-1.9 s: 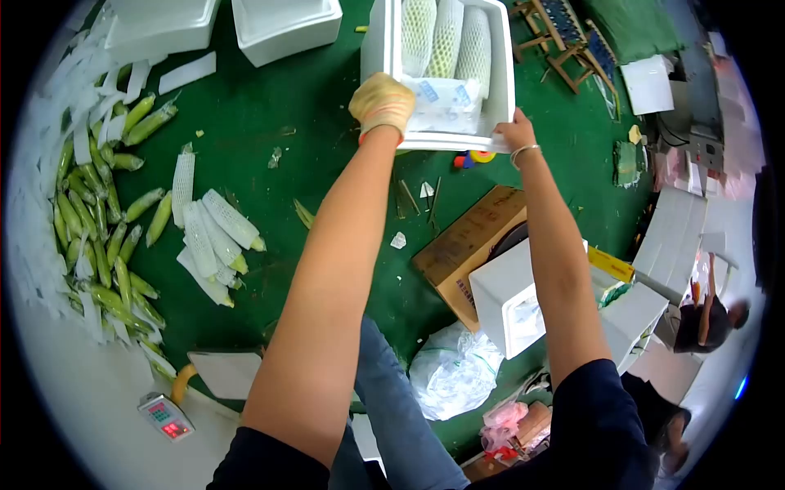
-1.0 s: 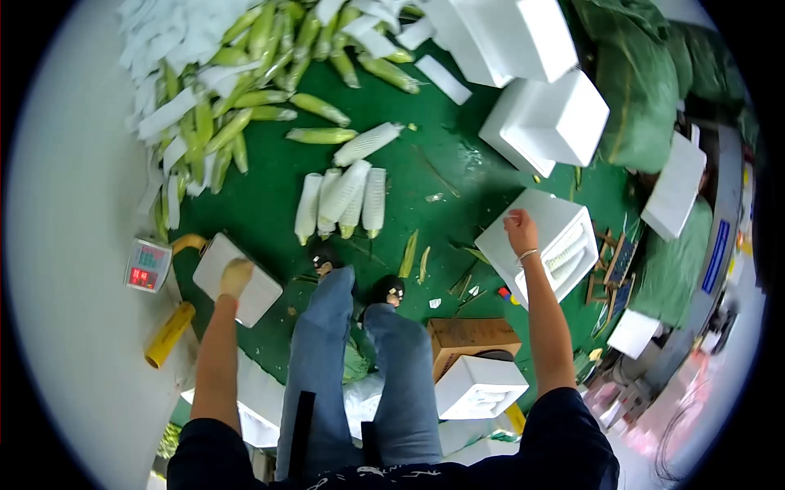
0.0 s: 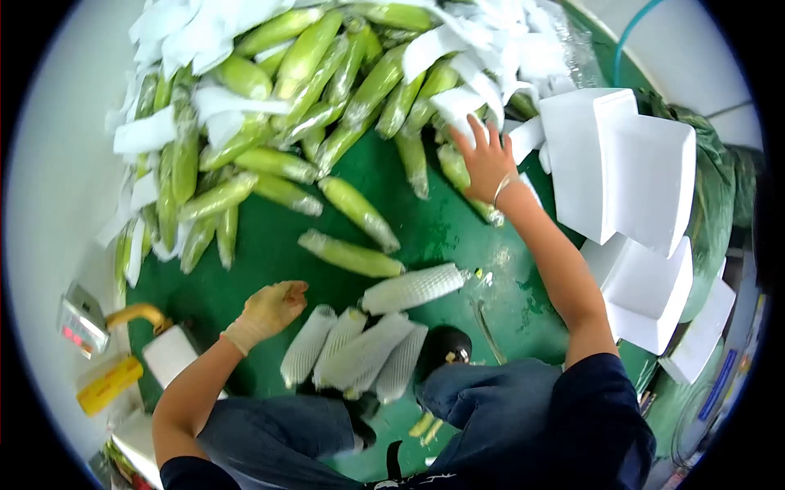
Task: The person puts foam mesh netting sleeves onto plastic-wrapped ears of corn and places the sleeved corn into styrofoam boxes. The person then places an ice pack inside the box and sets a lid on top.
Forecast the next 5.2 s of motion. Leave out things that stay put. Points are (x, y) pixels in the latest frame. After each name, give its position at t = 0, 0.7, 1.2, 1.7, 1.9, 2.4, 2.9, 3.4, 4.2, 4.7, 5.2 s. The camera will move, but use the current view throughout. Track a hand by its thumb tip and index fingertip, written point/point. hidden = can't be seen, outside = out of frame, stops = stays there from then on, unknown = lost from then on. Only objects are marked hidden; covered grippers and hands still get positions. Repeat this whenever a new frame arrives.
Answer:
platform scale: (175, 359) (195, 381) (210, 365) (227, 341) (232, 339) (218, 352) stops
white foam mesh sleeve: (459, 113) (312, 364) (182, 382) (207, 346) (228, 345) (371, 328) (417, 320) (415, 239) (414, 290) (336, 188) (328, 217)
plastic-wrapped ear of corn: (352, 255) (352, 255) (352, 255) (352, 255) (352, 255) (352, 255) (352, 255) (352, 255) (352, 255) (352, 255) (329, 225)
left hand: (300, 301)/(303, 289) (175, 390)/(173, 387) (164, 371)/(166, 371) (171, 357)/(192, 361) (182, 357)/(190, 367) (329, 358)/(303, 338) (366, 301)/(367, 278) (371, 278)/(375, 269) (375, 268)/(392, 272) (302, 230)/(301, 218) (306, 242)/(307, 236)
right hand: (475, 173)/(458, 131) (317, 328)/(306, 319) (194, 360)/(190, 357) (214, 315)/(217, 321) (227, 314)/(231, 314) (386, 289)/(381, 283) (375, 289)/(369, 280) (384, 267)/(379, 258) (398, 256)/(399, 254) (326, 209)/(324, 203) (335, 227)/(328, 234)

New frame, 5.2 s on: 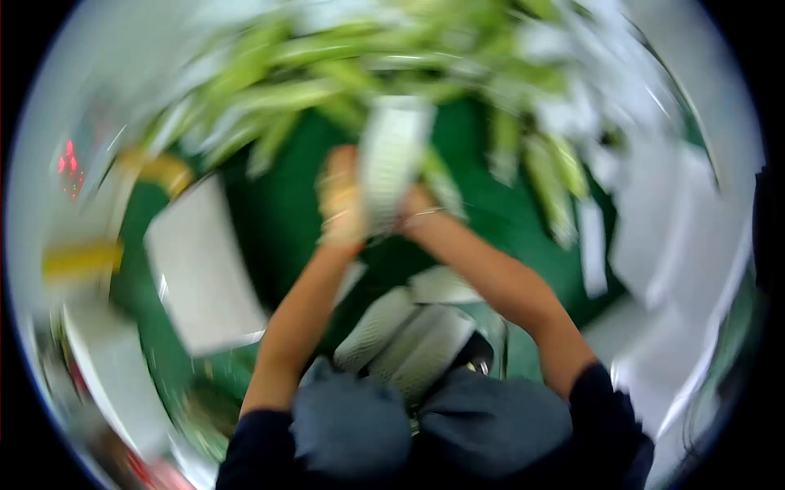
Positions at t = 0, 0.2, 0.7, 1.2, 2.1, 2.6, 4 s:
white foam mesh sleeve: (392, 162) (400, 217) (327, 290) stops
plastic-wrapped ear of corn: (392, 169) (411, 216) (326, 292) stops
white foam mesh sleeve: (592, 247) (592, 247) (602, 257) (464, 195) (496, 197) (460, 259) (505, 251)
plastic-wrapped ear of corn: (442, 181) (442, 181) (442, 181) (442, 181) (491, 207) (459, 265) (503, 253)
white foam mesh sleeve: (560, 116) (560, 116) (560, 116) (560, 116) (560, 116) (579, 123) (513, 192)
plastic-wrapped ear of corn: (548, 187) (548, 187) (548, 187) (548, 187) (548, 187) (548, 187) (520, 228)
left hand: (365, 169)/(367, 165) (431, 233)/(426, 201) (392, 261)/(413, 228) (437, 176)/(441, 177) (477, 191)/(469, 185) (465, 271)/(446, 229) (510, 210)/(505, 212)
right hand: (396, 176)/(385, 181) (434, 250)/(424, 258) (611, 233)/(623, 208) (492, 189)/(482, 189) (496, 204)/(484, 216) (553, 136)/(551, 107) (535, 190)/(531, 198)

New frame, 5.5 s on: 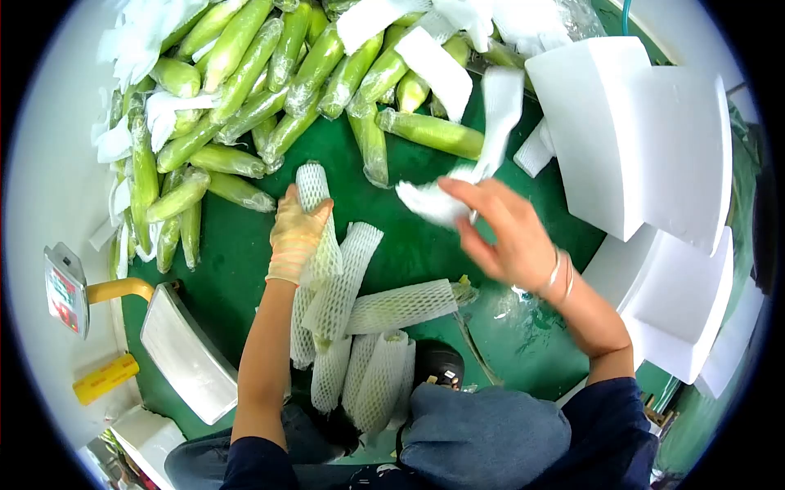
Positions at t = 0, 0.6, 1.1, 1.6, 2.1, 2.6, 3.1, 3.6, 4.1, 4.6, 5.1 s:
white foam mesh sleeve: (439, 200) (474, 172) (463, 235) (396, 216) (401, 243) (278, 246) (271, 268) stops
plastic-wrapped ear of corn: (432, 132) (432, 132) (456, 179) (398, 205) (403, 255) (276, 251) (271, 271) stops
white foam mesh sleeve: (500, 110) (458, 261) (411, 234) (355, 202) (296, 169) (417, 114) (379, 296) (373, 160) (416, 214) (432, 235) (387, 269)
plastic-wrapped ear of corn: (369, 147) (369, 147) (369, 147) (369, 147) (369, 147) (369, 147) (369, 147) (369, 147) (415, 214) (440, 225) (387, 264)
white foam mesh sleeve: (435, 70) (435, 70) (435, 70) (435, 70) (435, 70) (435, 70) (435, 70) (435, 70) (435, 70) (435, 70) (388, 132)
left hand: (329, 203)/(293, 191) (437, 151)/(434, 147) (441, 186)/(473, 178) (372, 212)/(383, 216) (418, 279)/(401, 231) (286, 289)/(259, 246) (319, 238)/(313, 212) (365, 129)/(349, 136) (385, 200)/(391, 199) (428, 251)/(418, 194) (393, 237)/(371, 211)
right hand: (478, 213)/(458, 173) (500, 143)/(493, 149) (474, 176)/(493, 193) (414, 209)/(420, 211) (428, 214)/(429, 209) (441, 136)/(461, 126) (370, 210)/(370, 201) (387, 140)/(386, 142) (412, 176)/(409, 188) (394, 257)/(382, 254) (387, 108)/(378, 71)

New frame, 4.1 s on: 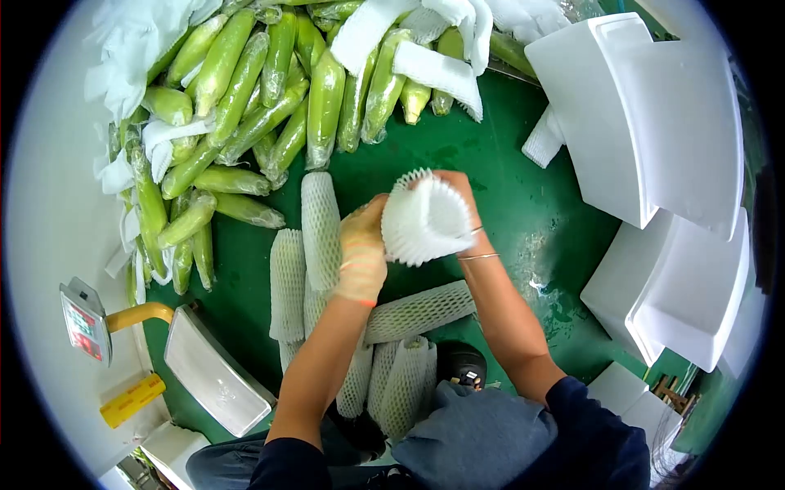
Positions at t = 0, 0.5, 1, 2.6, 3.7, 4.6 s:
white foam mesh sleeve: (427, 218) (444, 239) (402, 276) (396, 270) stops
plastic-wrapped ear of corn: (424, 220) (451, 232) (400, 272) stops
white foam mesh sleeve: (442, 73) (442, 73) (393, 142) (417, 146) (491, 217) (537, 287)
plastic-wrapped ear of corn: (415, 99) (415, 99) (415, 99) (415, 99) (439, 162) (546, 287)
left hand: (392, 210)/(398, 207) (439, 263)/(425, 202) (404, 247)/(380, 221) (403, 145)/(413, 153) (470, 195)/(478, 200) (510, 242)/(501, 243)
right hand: (418, 182)/(416, 195) (407, 268)/(395, 264) (383, 116)/(370, 78) (420, 150)/(430, 144) (482, 207)/(482, 204) (536, 261)/(532, 263)

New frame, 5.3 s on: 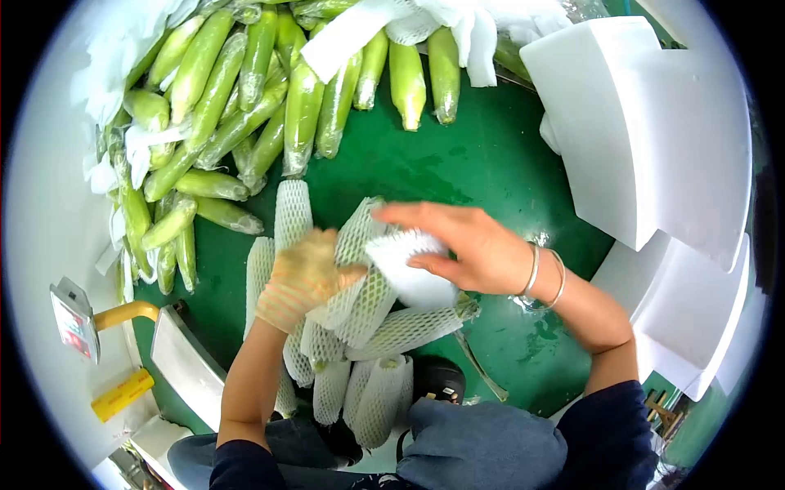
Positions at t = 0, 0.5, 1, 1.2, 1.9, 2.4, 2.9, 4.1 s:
white foam mesh sleeve: (411, 266) (454, 105) (379, 139) (357, 213) (263, 204) (268, 314) (292, 305) (292, 305)
plastic-wrapped ear of corn: (407, 83) (407, 83) (407, 97) (398, 181) (287, 198) (307, 276) (297, 287) (297, 287)
white foam mesh sleeve: (346, 37) (346, 37) (346, 37) (346, 37) (346, 37) hidden hidden (303, 153)
left hand: (360, 273)/(327, 247) (404, 74)/(407, 66) (392, 123)/(404, 108) (406, 186)/(408, 165) (261, 234)/(268, 179) (282, 302)/(265, 289) (300, 150)/(296, 138) (254, 154)/(261, 154)
right hand: (416, 259)/(397, 226) (436, 80)/(436, 75) (427, 114)/(430, 114) (423, 137)/(428, 159) (350, 116)/(351, 112) (298, 254)/(271, 211) (233, 307)/(223, 284) (298, 147)/(305, 145)

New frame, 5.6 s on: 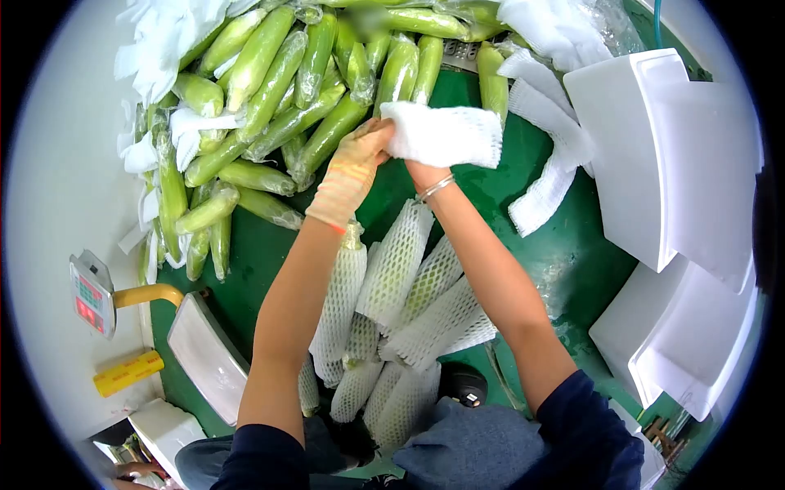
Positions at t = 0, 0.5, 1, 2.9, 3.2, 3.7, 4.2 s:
white foam mesh sleeve: (339, 300) (339, 300) (339, 300) (339, 300) (339, 300) (312, 262) (448, 298)
plastic-wrapped ear of corn: (340, 294) (340, 294) (340, 294) (340, 294) (340, 294) (314, 254) (455, 289)
white foam mesh sleeve: (442, 135) (391, 158) (381, 147) (312, 251) (312, 251) (396, 194) (484, 334)
plastic-wrapped ear of corn: (396, 76) (396, 76) (369, 136) (304, 263) (304, 263) (393, 207) (479, 343)
empty styrofoam box: (672, 333) (672, 333) (672, 333) (168, 386) (183, 376) stops
left hand: (375, 119)/(388, 114) (381, 127)/(372, 136) (389, 161)/(378, 152) (161, 432)/(156, 419) (158, 407)/(142, 397) (324, 305)/(286, 274) (456, 336)/(446, 315)
right hand: (399, 120)/(395, 109) (393, 134)/(399, 140) (408, 120)/(412, 135) (218, 465)/(209, 459) (250, 328)/(250, 303) (381, 191)/(402, 185) (493, 335)/(483, 316)

